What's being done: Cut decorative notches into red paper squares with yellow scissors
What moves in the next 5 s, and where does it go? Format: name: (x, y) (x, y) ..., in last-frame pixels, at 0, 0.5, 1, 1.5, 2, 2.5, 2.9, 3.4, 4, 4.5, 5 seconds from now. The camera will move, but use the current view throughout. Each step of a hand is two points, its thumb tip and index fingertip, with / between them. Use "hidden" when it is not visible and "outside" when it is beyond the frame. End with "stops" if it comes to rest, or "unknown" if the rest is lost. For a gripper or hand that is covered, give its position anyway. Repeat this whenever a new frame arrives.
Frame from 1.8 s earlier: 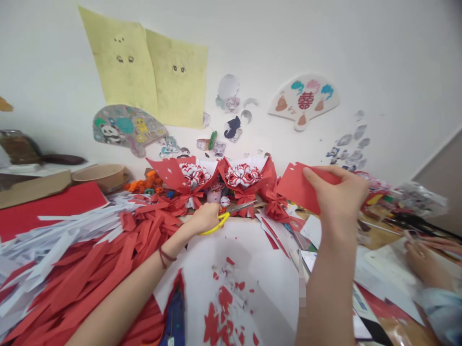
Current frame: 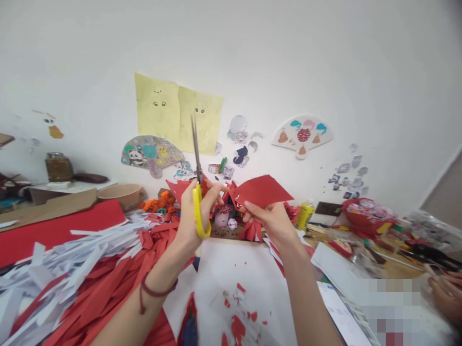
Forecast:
yellow and red handled scissors: (199, 179) (157, 199) (62, 244) (227, 203) (232, 206) (233, 206) (234, 206) (234, 205) (234, 203) (238, 203) (239, 205)
notched red paper square: (263, 191) (268, 187) (278, 184) (295, 175) (276, 181) (275, 183) (274, 183) (275, 182) (279, 177) (281, 178) (281, 181)
right hand: (246, 202)/(244, 205) (253, 199)/(251, 210) (259, 196)/(257, 207) (278, 190)/(275, 190) (264, 196)/(260, 190) (261, 198)/(258, 191) (261, 197)/(257, 191) (260, 197)/(258, 190) (261, 193)/(259, 191) (261, 191)/(261, 182) (260, 190)/(260, 182)

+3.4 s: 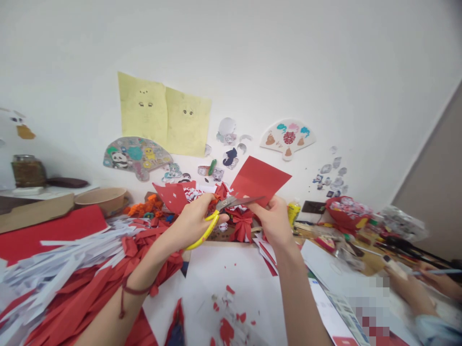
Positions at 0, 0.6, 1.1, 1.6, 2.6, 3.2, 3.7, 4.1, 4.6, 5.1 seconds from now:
notched red paper square: (260, 183) (263, 178) (265, 179) (265, 182) (262, 184) (264, 194) (264, 193) (263, 194) (264, 195) (269, 184)
left hand: (226, 215)/(218, 210) (229, 211)/(219, 211) (233, 211)/(221, 214) (234, 212)/(222, 216) (226, 219)/(213, 208) (226, 223)/(213, 211) (224, 221)/(212, 213) (221, 221)/(211, 215) (223, 222)/(211, 215) (227, 217)/(214, 213)
right hand: (246, 197)/(244, 191) (246, 193)/(245, 192) (246, 191)/(247, 183) (245, 191)/(246, 183) (256, 210)/(259, 212) (257, 216)/(250, 201) (256, 215)/(250, 204) (256, 216)/(249, 204) (257, 215)/(249, 201) (255, 205)/(252, 198)

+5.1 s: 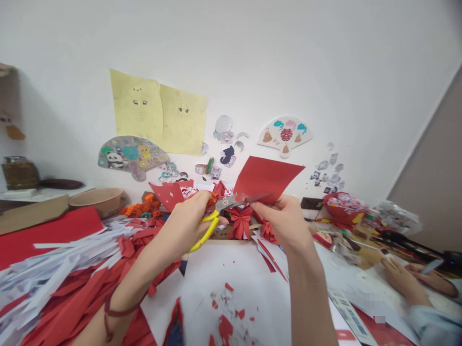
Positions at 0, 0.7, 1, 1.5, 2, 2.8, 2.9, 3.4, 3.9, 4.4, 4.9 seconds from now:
notched red paper square: (265, 181) (269, 174) (265, 170) (270, 162) (255, 166) (257, 165) (258, 164) (262, 163) stops
left hand: (223, 215)/(210, 212) (226, 215)/(213, 212) (224, 211)/(209, 212) (225, 215)/(212, 210) (225, 215)/(218, 207) stops
right hand: (251, 202)/(248, 196) (248, 197)/(248, 192) (246, 194)/(247, 191) (256, 188)/(254, 187) (248, 194)/(248, 188) (248, 193)/(248, 187) stops

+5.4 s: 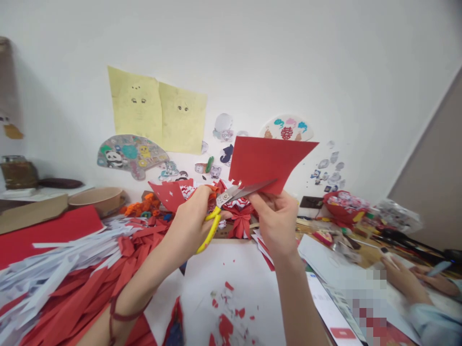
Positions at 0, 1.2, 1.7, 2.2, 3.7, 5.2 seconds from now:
notched red paper square: (268, 165) (278, 169) (278, 175) (273, 180) (271, 185) (280, 178)
right hand: (250, 192)/(252, 186) (261, 191)/(261, 185) (252, 189)/(252, 186) (244, 190)/(242, 195) (245, 189)/(247, 196) (250, 190)/(254, 184)

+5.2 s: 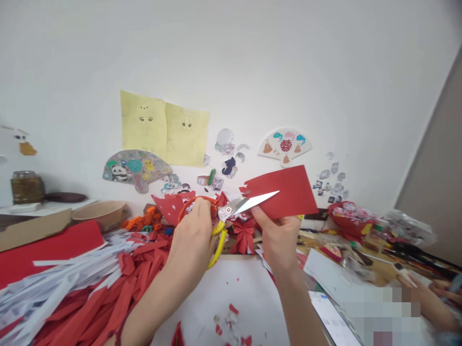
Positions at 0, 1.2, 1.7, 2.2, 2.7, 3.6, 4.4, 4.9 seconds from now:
yellow and red handled scissors: (224, 215) (224, 217) (198, 200) (193, 197) (191, 198) (203, 201) (227, 244) (222, 230)
notched red paper square: (282, 193) (268, 190) (254, 196) (244, 204) (238, 205) (262, 199) (300, 195) (291, 193)
left hand: (221, 220)/(214, 216) (223, 226)/(214, 228) (221, 209)/(210, 211) (220, 208)/(211, 209) (219, 209)/(208, 210) (224, 215)/(214, 216) (224, 250)/(217, 252) (222, 236)/(215, 237)
right hand: (253, 205)/(257, 198) (252, 203)/(251, 202) (237, 207)/(238, 203) (228, 212)/(231, 200) (225, 213)/(226, 207) (246, 202)/(251, 197) (283, 194)/(297, 192) (272, 195)/(280, 193)

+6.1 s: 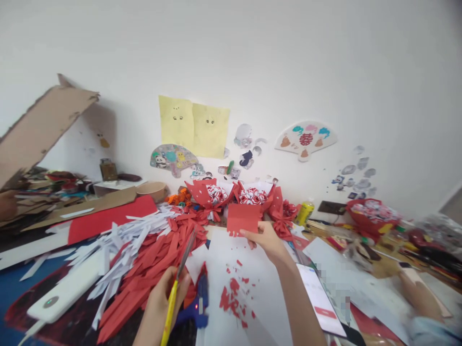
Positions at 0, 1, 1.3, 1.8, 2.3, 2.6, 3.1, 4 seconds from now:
yellow and red handled scissors: (178, 276) (207, 222) (209, 221) (229, 216) (235, 218) (230, 231) (233, 229) (235, 231)
notched red paper square: (244, 220) (229, 223) (231, 225) (247, 219) (257, 217) (265, 223) (252, 219) (252, 219)
left hand: (192, 274)/(184, 280) (222, 228)/(213, 228) (222, 227)/(215, 228) (238, 225)/(230, 223) (237, 224)/(230, 217) (228, 240)/(222, 231) (233, 238)/(226, 232) (236, 241)/(228, 232)
right hand: (241, 230)/(248, 241) (229, 238)/(227, 241) (229, 241)/(228, 240) (243, 235)/(244, 234) (256, 232)/(254, 232) (263, 233)/(263, 233) (253, 235)/(252, 232) (252, 237)/(252, 234)

